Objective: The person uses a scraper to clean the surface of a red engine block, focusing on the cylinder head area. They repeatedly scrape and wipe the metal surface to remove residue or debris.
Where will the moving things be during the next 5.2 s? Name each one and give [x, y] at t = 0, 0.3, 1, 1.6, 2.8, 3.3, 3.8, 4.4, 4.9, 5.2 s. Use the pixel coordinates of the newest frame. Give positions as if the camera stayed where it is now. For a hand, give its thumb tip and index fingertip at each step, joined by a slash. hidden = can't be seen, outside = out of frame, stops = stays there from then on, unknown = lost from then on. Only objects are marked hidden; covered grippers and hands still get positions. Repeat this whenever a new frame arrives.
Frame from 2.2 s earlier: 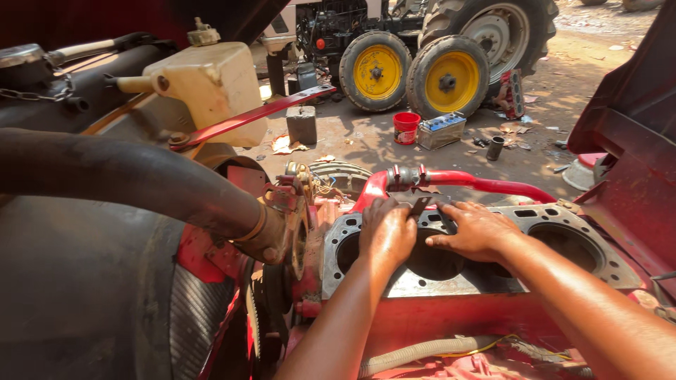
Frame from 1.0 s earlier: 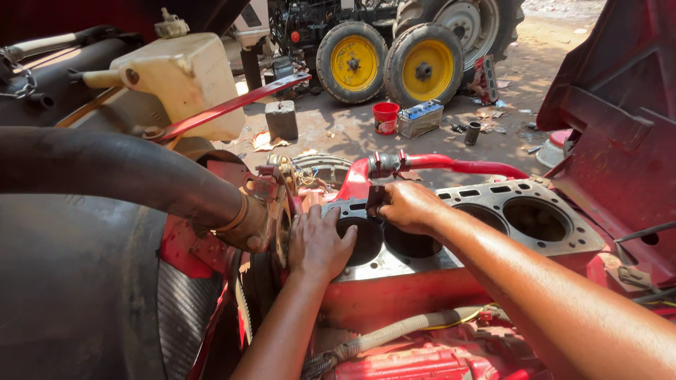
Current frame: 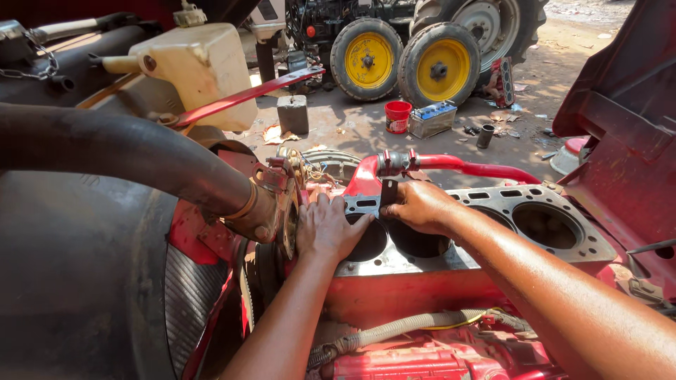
flat dark metal scraper blade: [388, 197] [388, 194] [384, 198] [381, 195] [391, 199] [391, 188] [384, 190] [381, 198] [377, 188] [382, 196]

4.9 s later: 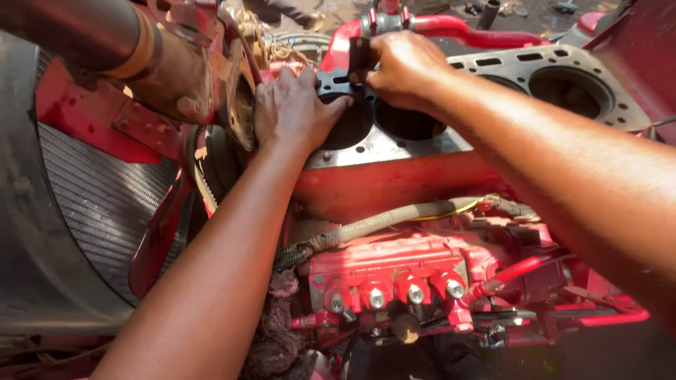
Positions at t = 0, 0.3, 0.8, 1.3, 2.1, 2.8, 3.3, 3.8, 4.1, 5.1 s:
flat dark metal scraper blade: [359, 58] [365, 68] [358, 68] [383, 80] [362, 72] [357, 73] [370, 78] [348, 73] [362, 76] [368, 77]
right hand: [357, 83]/[365, 70] [358, 88]/[367, 76] [359, 86]/[363, 78] [376, 94]/[374, 87] [364, 93]/[365, 87] [361, 92]/[365, 86] [357, 89]/[358, 82] [344, 89]/[347, 83] [349, 89]/[351, 83] [356, 90]/[355, 84]

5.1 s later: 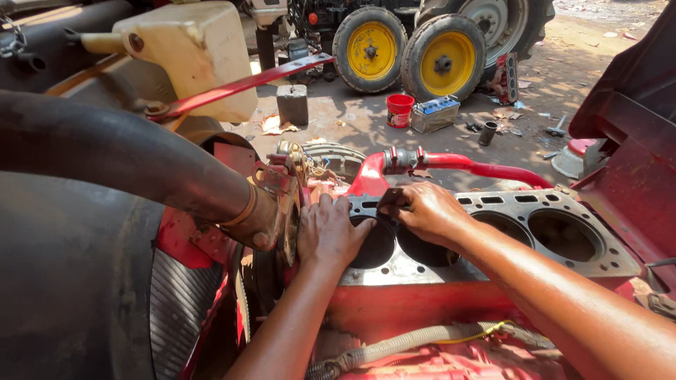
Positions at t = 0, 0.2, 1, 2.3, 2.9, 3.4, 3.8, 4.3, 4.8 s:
flat dark metal scraper blade: [390, 202] [374, 201] [393, 190] [383, 194] [373, 192] [392, 194] [394, 189] [366, 194] [393, 195]
right hand: [380, 212]/[378, 206] [377, 210]/[375, 201] [377, 205]/[389, 204] [375, 208]/[399, 207] [376, 207]/[401, 205] [375, 208]/[386, 207] [377, 205]/[398, 202] [368, 205]/[390, 205] [379, 209]/[389, 206]

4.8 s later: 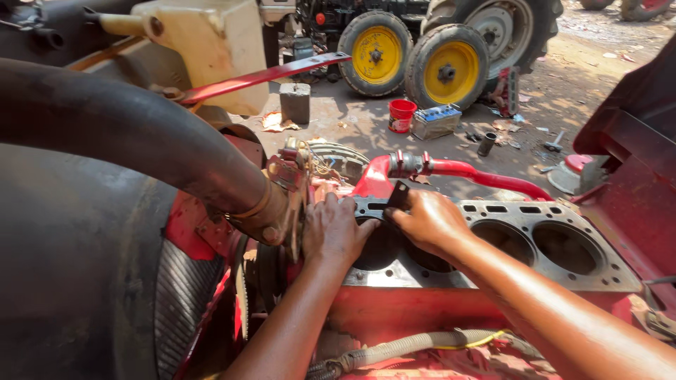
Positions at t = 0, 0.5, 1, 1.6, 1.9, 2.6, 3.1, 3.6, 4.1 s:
flat dark metal scraper blade: [397, 198] [383, 200] [381, 199] [384, 197] [386, 194] [384, 196] [418, 192] [440, 181] [439, 181]
left hand: [376, 224]/[349, 210] [375, 223]/[349, 207] [376, 222]/[349, 208] [378, 222]/[350, 206] [377, 222]/[351, 208] [377, 223]/[350, 207] [377, 222]/[352, 206] [420, 252]/[381, 205] [435, 271]/[381, 211]
right hand: [382, 212]/[392, 209] [383, 212]/[397, 209] [380, 211]/[387, 206] [378, 209]/[398, 206] [378, 208]/[393, 207] [378, 209]/[394, 209] [409, 208]/[419, 204] [429, 191]/[426, 184] [429, 190]/[421, 177]

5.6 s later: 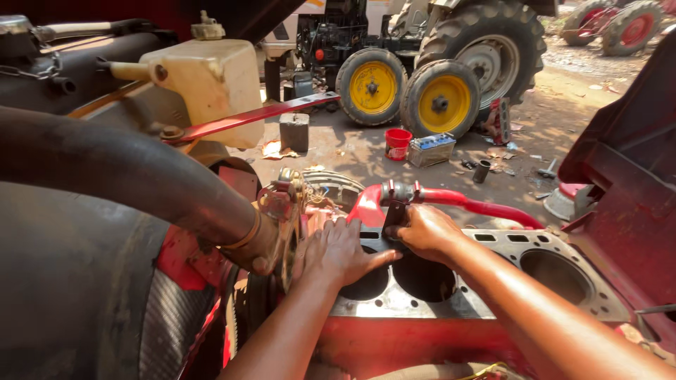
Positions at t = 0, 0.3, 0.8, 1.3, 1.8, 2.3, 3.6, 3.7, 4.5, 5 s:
flat dark metal scraper blade: [394, 220] [398, 216] [375, 221] [403, 218] [402, 222] [410, 218] [397, 219] [397, 218] [384, 213] [400, 212]
right hand: [390, 232]/[394, 225] [392, 231]/[400, 227] [370, 230]/[377, 224] [395, 232]/[400, 225] [400, 236]/[403, 227] [402, 233]/[406, 229] [392, 234]/[397, 228] [393, 232]/[399, 225] [380, 226]/[390, 220] [393, 227]/[401, 221]

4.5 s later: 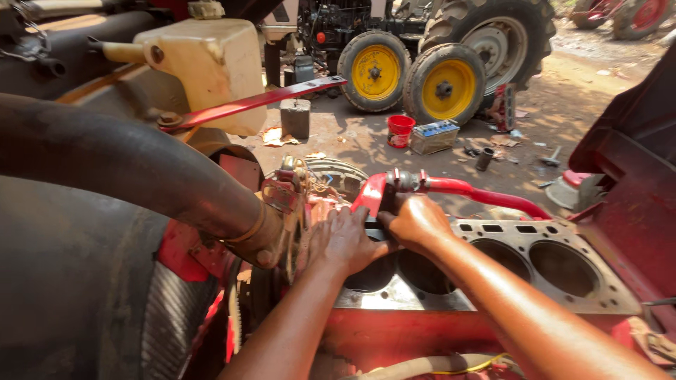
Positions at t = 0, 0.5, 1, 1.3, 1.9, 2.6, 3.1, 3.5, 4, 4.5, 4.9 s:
flat dark metal scraper blade: [388, 203] [404, 202] [396, 205] [394, 202] [397, 201] [399, 199] [403, 199] [402, 209] [406, 213] [398, 218] [398, 218]
left hand: [402, 251]/[362, 213] [404, 249]/[362, 212] [404, 249]/[362, 212] [402, 250]/[362, 212] [405, 247]/[364, 209] [402, 247]/[364, 212] [405, 243]/[367, 211] [398, 236]/[363, 211] [379, 220]/[365, 211] [370, 222]/[362, 214] [370, 222]/[360, 217]
right hand: [384, 216]/[394, 209] [397, 216]/[405, 210] [392, 216]/[398, 207] [388, 215]/[394, 206] [392, 218]/[404, 213] [391, 214]/[398, 205] [398, 214]/[416, 214] [392, 222]/[404, 220] [399, 226]/[407, 222] [396, 232]/[404, 222] [396, 232]/[411, 225]

